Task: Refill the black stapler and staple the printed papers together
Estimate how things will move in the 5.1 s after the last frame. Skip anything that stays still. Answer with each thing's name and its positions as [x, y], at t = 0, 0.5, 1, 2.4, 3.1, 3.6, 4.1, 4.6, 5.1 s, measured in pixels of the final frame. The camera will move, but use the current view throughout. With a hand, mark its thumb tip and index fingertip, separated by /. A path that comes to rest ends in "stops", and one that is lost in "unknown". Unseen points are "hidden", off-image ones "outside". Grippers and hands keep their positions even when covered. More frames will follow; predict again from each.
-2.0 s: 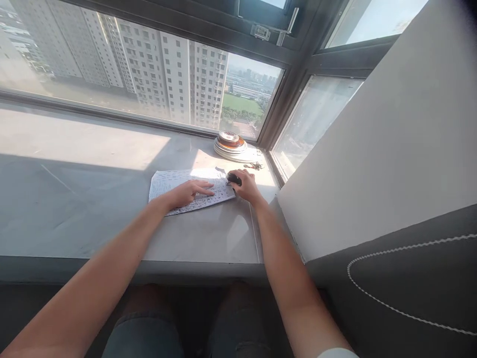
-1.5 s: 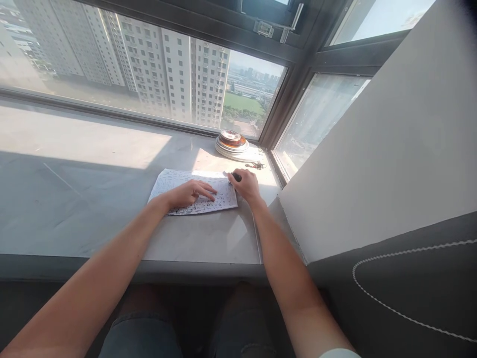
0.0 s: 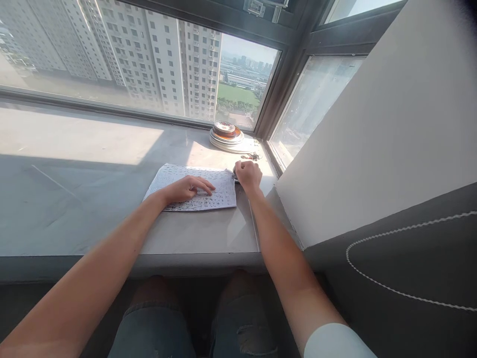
black stapler: [235, 174] [233, 174] [233, 173] [227, 173] [226, 174] [225, 176] [228, 174] [230, 171] [238, 171]

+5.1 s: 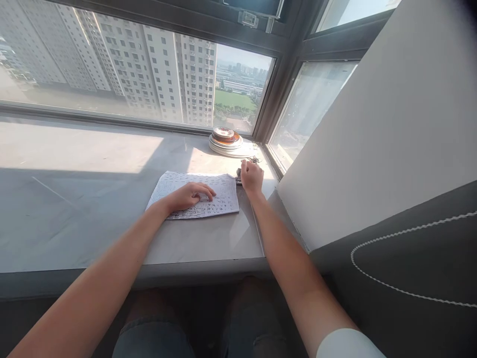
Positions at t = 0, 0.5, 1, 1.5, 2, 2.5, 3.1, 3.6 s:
black stapler: [239, 176] [241, 173] [213, 169] [205, 194] [223, 201] stops
left hand: [198, 199]/[212, 204] [199, 198]/[212, 203] [200, 192]/[209, 197] [171, 179]/[179, 182] [205, 199]/[213, 193] [207, 199]/[212, 191] [198, 187]/[204, 182] [214, 202]/[220, 194]
right hand: [245, 161]/[242, 173] [231, 177]/[234, 171] [216, 172]/[215, 157] [207, 194]/[203, 182] [255, 192]/[255, 185] [258, 191]/[254, 188] [249, 182]/[248, 182] [248, 178]/[247, 180]

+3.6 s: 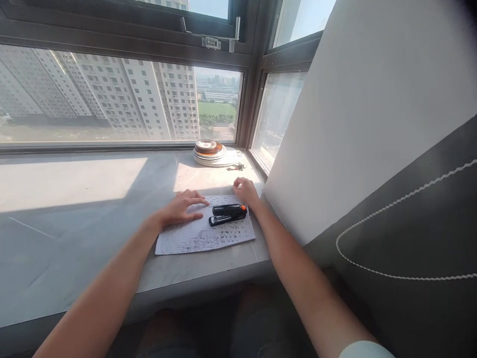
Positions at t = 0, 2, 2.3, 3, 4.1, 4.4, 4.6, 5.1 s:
black stapler: [229, 214] [229, 214] [229, 214] [229, 214] [217, 181] [217, 186] stops
right hand: [235, 185]/[234, 187] [190, 197]/[188, 188] [208, 196]/[201, 186] [210, 193]/[205, 186] [216, 180]/[214, 179] [215, 186]/[213, 187] [206, 187]/[210, 190] [210, 179]/[209, 178]

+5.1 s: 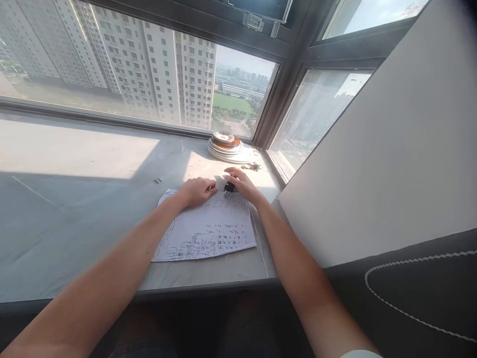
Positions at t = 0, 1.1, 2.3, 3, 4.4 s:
black stapler: [230, 186] [226, 184] [224, 184] [224, 184] [216, 193]
right hand: [226, 175]/[224, 174] [220, 183]/[218, 176] [218, 186]/[217, 176] [219, 191]/[218, 180] [211, 198]/[218, 182]

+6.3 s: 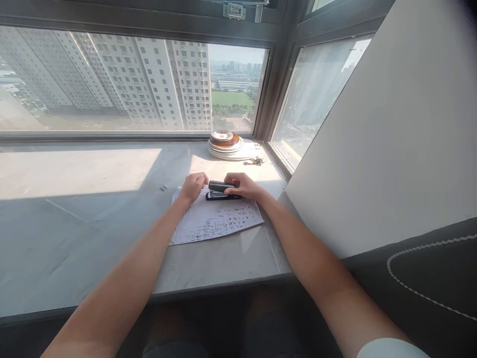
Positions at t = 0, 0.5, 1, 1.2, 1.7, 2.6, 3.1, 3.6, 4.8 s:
black stapler: [223, 190] [222, 190] [221, 184] [219, 173] [220, 172] [219, 205] [219, 205] [219, 205] [225, 185]
strip of staples: [163, 187] [163, 187] [163, 187] [163, 187] [163, 187] [163, 187] [163, 187] hidden [192, 173]
strip of staples: hidden hidden hidden hidden hidden [218, 182] [239, 171] hidden [261, 179]
left hand: [203, 181]/[206, 186] [198, 166]/[210, 178] [192, 161]/[205, 166] [191, 160]/[207, 166] [202, 168]/[207, 168] [218, 183]/[214, 174] [213, 173]/[212, 172] [184, 163]/[185, 171] [196, 174]/[197, 172]
right hand: [224, 187]/[230, 187] [228, 173]/[233, 183] [223, 190]/[219, 182] [226, 179]/[215, 171] [221, 179]/[212, 174] [218, 182]/[223, 183] [241, 171]/[240, 172] [261, 173]/[258, 171] [224, 189]/[234, 186]

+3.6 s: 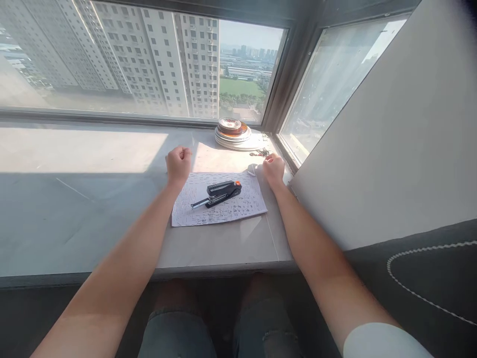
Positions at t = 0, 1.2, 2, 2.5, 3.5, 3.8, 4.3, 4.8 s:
black stapler: [223, 193] [231, 174] [231, 173] [230, 173] [233, 176] [225, 182] [225, 180] [234, 188]
left hand: [191, 149]/[191, 156] [202, 161]/[203, 159] [218, 174]/[220, 171] [219, 176]/[220, 175] [218, 182]/[216, 174] [217, 187]/[218, 178] [213, 167]/[217, 174] [180, 144]/[194, 156]
right hand: [267, 164]/[264, 162] [229, 178]/[239, 176] [230, 176]/[238, 175] [229, 176]/[238, 174] [232, 180]/[237, 176] [221, 188]/[229, 184] [219, 184]/[230, 181] [231, 194]/[239, 190]

